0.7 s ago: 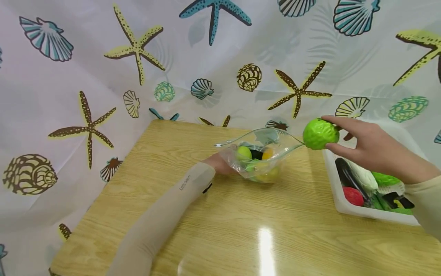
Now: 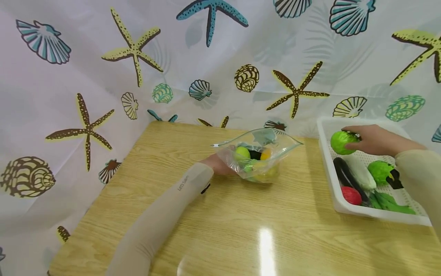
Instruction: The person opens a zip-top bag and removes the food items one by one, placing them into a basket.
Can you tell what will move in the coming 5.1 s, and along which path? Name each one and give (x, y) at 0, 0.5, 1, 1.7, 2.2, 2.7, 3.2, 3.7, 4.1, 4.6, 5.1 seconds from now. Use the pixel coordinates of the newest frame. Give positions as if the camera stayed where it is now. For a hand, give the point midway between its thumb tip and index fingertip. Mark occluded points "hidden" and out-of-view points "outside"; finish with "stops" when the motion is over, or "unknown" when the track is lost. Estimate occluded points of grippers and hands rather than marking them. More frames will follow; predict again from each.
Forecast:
yellow-brown potato: (265, 174) (266, 174) (267, 173) (264, 174) (264, 174) (263, 175) (262, 177) (262, 174) (262, 173) (259, 162) (269, 151)
right hand: (337, 138) (333, 140) (333, 138) (286, 145) (259, 152) (258, 157) (258, 164) (260, 173) (260, 171) (254, 159) (267, 147)

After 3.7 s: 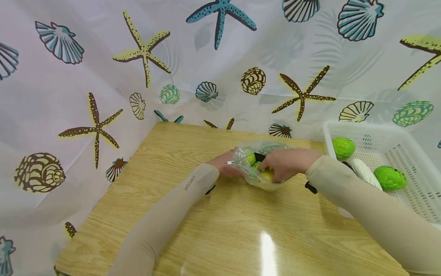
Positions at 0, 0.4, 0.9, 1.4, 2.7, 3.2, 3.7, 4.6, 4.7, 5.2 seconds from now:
yellow-brown potato: (267, 176) (267, 174) (264, 164) (275, 154) (371, 145) (371, 151) (371, 158) stops
right hand: (265, 175) (265, 173) (260, 161) (274, 150) (366, 142) unknown

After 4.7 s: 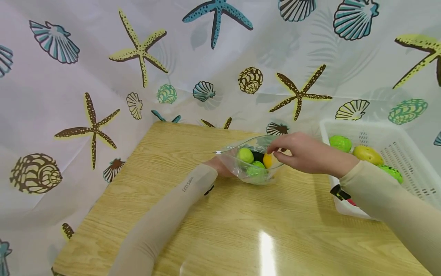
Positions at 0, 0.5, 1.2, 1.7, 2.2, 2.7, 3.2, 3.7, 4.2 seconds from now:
clear zip-top bag: (256, 159) (258, 162) (261, 161) (265, 161) (266, 162) stops
green toy cabbage: (256, 172) (257, 172) (258, 173) (258, 172) (258, 173) (257, 174) (255, 177) (253, 179) (252, 180)
right hand: (270, 154) (264, 163) (271, 160) (269, 161) (269, 162) (270, 162) (272, 165) (268, 164) (264, 158)

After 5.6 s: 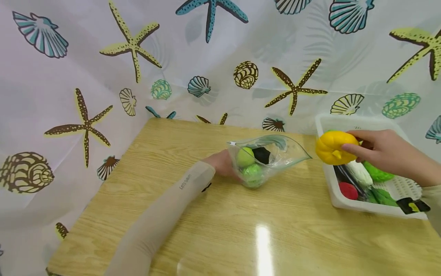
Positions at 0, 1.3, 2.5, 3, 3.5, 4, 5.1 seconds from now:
yellow bell pepper: (336, 148) (389, 192) stops
green toy cabbage: (252, 175) (253, 175) (253, 176) (253, 178) (253, 176) (251, 169) (305, 149)

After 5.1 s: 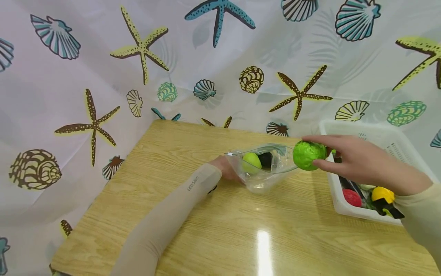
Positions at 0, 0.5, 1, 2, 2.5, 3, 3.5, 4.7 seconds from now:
green toy cabbage: (309, 154) (355, 167) (367, 185) (369, 184) stops
right hand: (304, 153) (349, 162) (365, 178) (279, 163) (268, 163) (268, 160) (272, 159) (264, 159)

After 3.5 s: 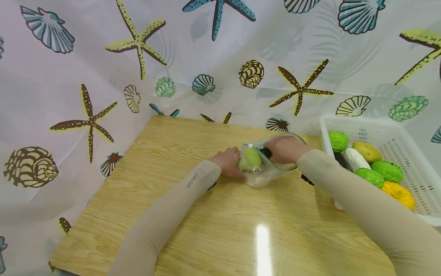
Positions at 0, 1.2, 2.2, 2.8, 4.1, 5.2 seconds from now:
dark avocado: (266, 153) (265, 155) (268, 153) (321, 145) (347, 173) (347, 166)
right hand: (271, 155) (264, 155) (266, 152) (318, 144) (331, 163) (253, 158)

